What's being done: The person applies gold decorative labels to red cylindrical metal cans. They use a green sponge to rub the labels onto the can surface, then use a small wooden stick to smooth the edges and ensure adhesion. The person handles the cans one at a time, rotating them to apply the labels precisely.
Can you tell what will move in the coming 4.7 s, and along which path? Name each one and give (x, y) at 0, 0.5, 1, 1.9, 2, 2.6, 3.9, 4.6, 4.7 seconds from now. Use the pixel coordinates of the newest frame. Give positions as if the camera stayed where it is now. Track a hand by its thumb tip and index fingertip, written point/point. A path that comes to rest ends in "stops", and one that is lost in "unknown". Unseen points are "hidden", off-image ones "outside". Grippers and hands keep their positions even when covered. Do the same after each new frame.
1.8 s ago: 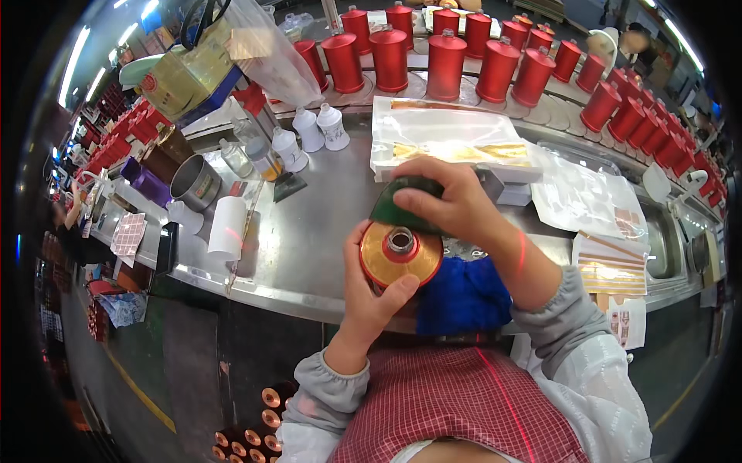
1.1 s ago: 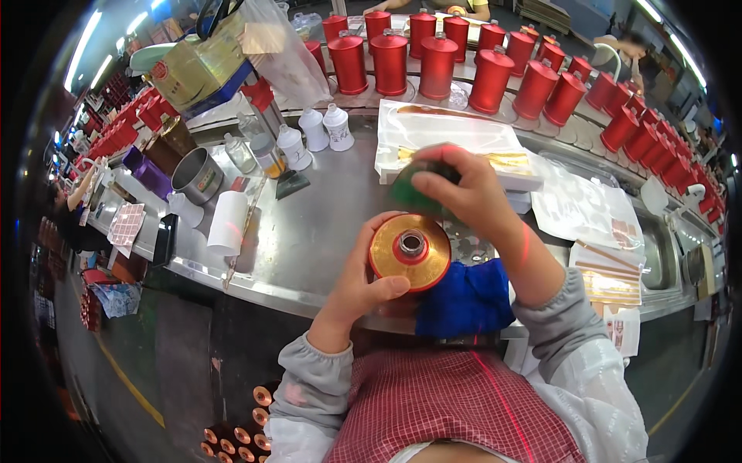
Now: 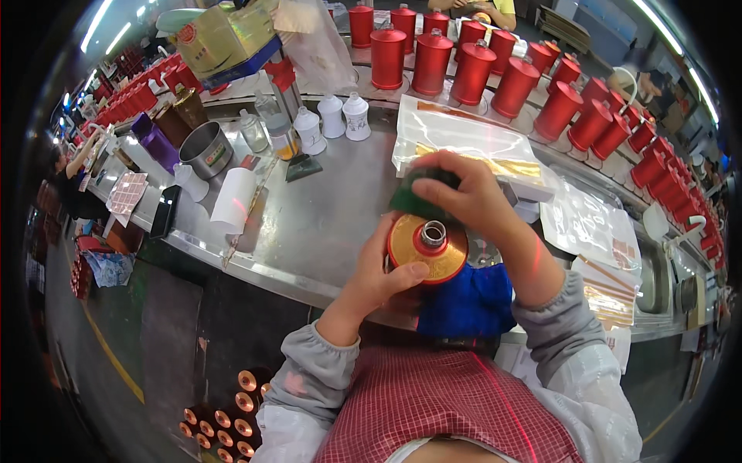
red metal bottle with gold top: (427, 249) (418, 247) (416, 240) (414, 240) (413, 239) (414, 236) (417, 239) (417, 246) (416, 247)
green scraper pad: (422, 192) (417, 196) (414, 182) (412, 188) (412, 181) (414, 176) (385, 174) (440, 209) (439, 210)
left hand: (426, 269)/(415, 212) (427, 266)/(384, 208) (420, 260)/(396, 210) (416, 253)/(392, 209) (416, 254)/(394, 209) (413, 254)/(404, 207) (418, 260)/(410, 212) (423, 286)/(375, 202) (423, 287)/(390, 223)
right hand: (422, 178)/(422, 157) (417, 190)/(414, 171) (412, 180)/(412, 162) (412, 182)/(409, 163) (415, 179)/(413, 160) (413, 172)/(412, 153) (379, 190)/(371, 171) (443, 195)/(438, 182) (443, 196)/(438, 183)

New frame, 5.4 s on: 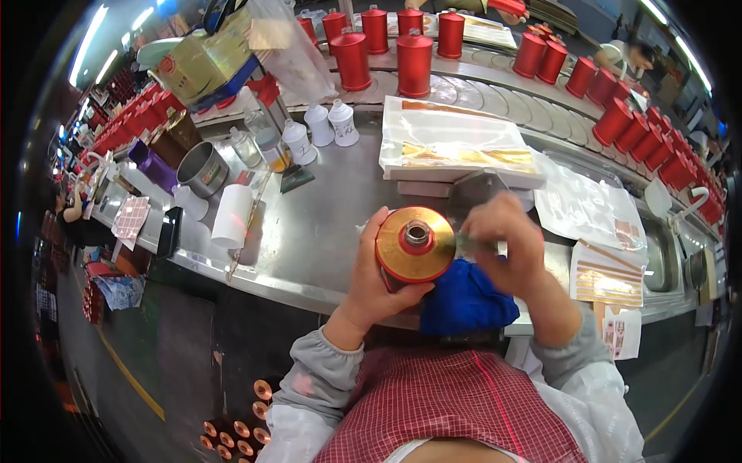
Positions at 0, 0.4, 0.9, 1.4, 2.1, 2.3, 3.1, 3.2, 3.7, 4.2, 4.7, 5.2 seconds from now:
red metal bottle with gold top: (414, 247) (415, 240) (413, 245) (413, 246) (415, 246) (419, 244) (460, 266) (481, 273) (483, 252) (463, 249) (465, 244) (466, 239)
green scraper pad: (473, 244) (411, 272) (427, 237) (440, 208) (451, 186) (430, 307) hidden hidden hidden hidden (609, 374) (611, 372)
left hand: (430, 285)/(380, 211) (442, 271)/(375, 224) (427, 288)/(421, 280) (430, 286)/(379, 210) (432, 288)/(392, 214) (436, 280)/(386, 219) (456, 228)/(451, 216) (482, 234)/(479, 229) (484, 225)/(466, 204) (457, 216)/(453, 214) unknown
right hand: (466, 247)/(471, 229) (441, 300)/(436, 287) (461, 253)/(443, 219) (435, 193)/(433, 173) (453, 193)/(452, 171) (456, 294)/(448, 282) (519, 278)/(516, 241) (519, 281)/(514, 245) (554, 272)/(550, 245) (652, 307)/(651, 295) (619, 355)/(615, 363) (633, 349)/(624, 350)

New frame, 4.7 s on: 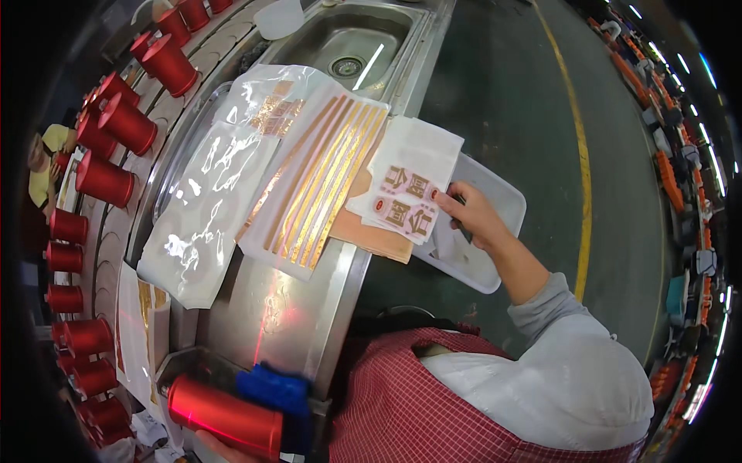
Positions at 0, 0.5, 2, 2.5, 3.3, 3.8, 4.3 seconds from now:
green scraper pad: (457, 218) (456, 210) (450, 202) hidden hidden hidden hidden
gold Chinese character label: (410, 185) (412, 168) (423, 161) (404, 160) (274, 334) (222, 414) (228, 400)
right hand: (438, 195)/(448, 197) (445, 166)/(438, 175) (440, 155)/(437, 162) (421, 148)/(430, 142) (163, 170)/(160, 163) (191, 411)/(178, 405) (206, 402)/(176, 376)

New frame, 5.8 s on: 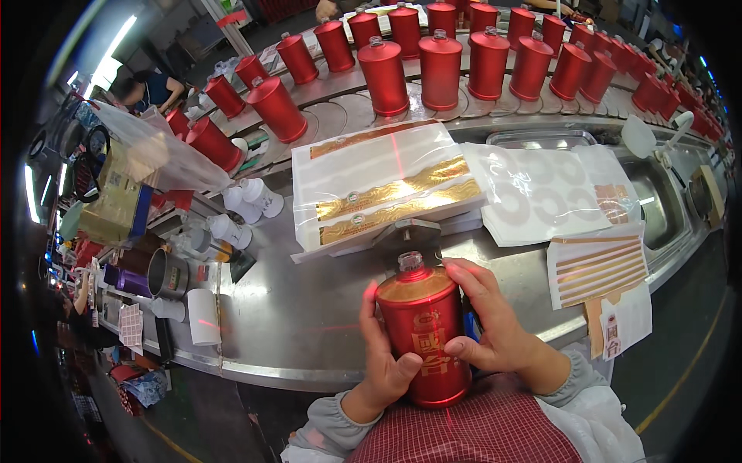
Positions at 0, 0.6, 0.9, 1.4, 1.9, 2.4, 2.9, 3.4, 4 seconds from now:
red metal bottle with gold top: (424, 333) (423, 332) (423, 331) (420, 311) stops
green scraper pad: hidden hidden hidden hidden hidden hidden (453, 286) (474, 283) (481, 284)
gold Chinese character label: (430, 345) (428, 335) (429, 335) (416, 304) stops
left hand: (414, 358)/(370, 282) (421, 348)/(368, 277) (405, 350)/(370, 276) (372, 294)/(382, 254) (419, 321)/(379, 264) (416, 319)/(378, 264) (412, 317)/(377, 262) (414, 315)/(377, 264) (430, 379)/(435, 320)
right hand: (441, 351)/(452, 266) (433, 343)/(449, 262) (437, 341)/(450, 260) (426, 302)/(443, 235) (428, 318)/(447, 240) (430, 318)/(447, 239) (433, 321)/(445, 238) (448, 305)/(460, 238) (480, 295)/(482, 273)

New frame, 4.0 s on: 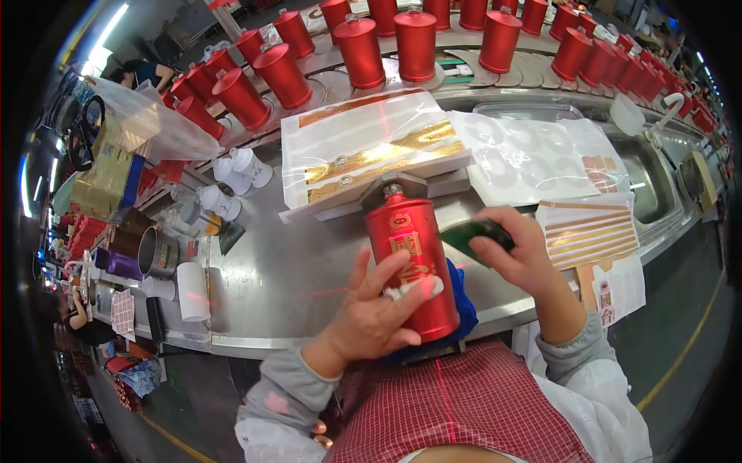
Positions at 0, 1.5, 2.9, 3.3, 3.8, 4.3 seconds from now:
wavy gold foil band label: (381, 153) (383, 152) (533, 78) (368, 100) (465, 279) (469, 275)
left hand: (424, 337)/(427, 274) (400, 285)/(396, 225) (381, 295)/(362, 254) (313, 200)/(324, 126) (382, 305)/(386, 307) (397, 313)/(391, 311)
right hand: (472, 248)/(473, 227) (451, 127)/(466, 121) (543, 61)/(546, 56) (467, 55)/(503, 49) (564, 253)/(569, 258) (568, 255)/(574, 262)

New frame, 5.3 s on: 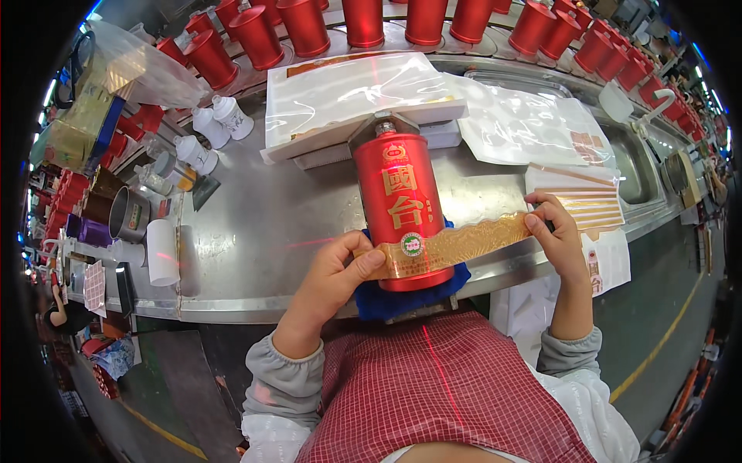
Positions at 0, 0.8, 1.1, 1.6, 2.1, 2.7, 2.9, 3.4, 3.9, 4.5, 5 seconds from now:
green scraper pad: hidden hidden hidden (535, 227) (523, 234) hidden hidden hidden hidden (478, 244) (457, 263)
gold Chinese character label: (402, 189) (402, 189) (407, 188) (379, 192) hidden hidden hidden hidden hidden hidden hidden
wavy gold foil band label: (456, 244) (449, 247) (450, 246) (441, 251) (435, 252) (425, 252) (436, 247) (431, 249) (401, 257) (412, 255) hidden
left hand: (382, 252)/(370, 264) (397, 316)/(366, 265) (397, 302)/(368, 261) (410, 285)/(371, 239) (408, 286)/(375, 243) (403, 287)/(376, 248) (419, 287)/(419, 246) (415, 286)/(423, 246) (385, 290)/(343, 243) (403, 249)/(353, 199) (399, 251)/(411, 242)
right hand: (527, 220)/(529, 222) (523, 222)/(528, 227) (522, 221)/(527, 226) (520, 231)/(522, 235) (503, 233)/(505, 236) (469, 236)/(469, 238) (467, 235)/(467, 236) (450, 242)/(445, 242) (444, 255)/(443, 231) (463, 262)/(463, 218) (462, 252)/(445, 231)

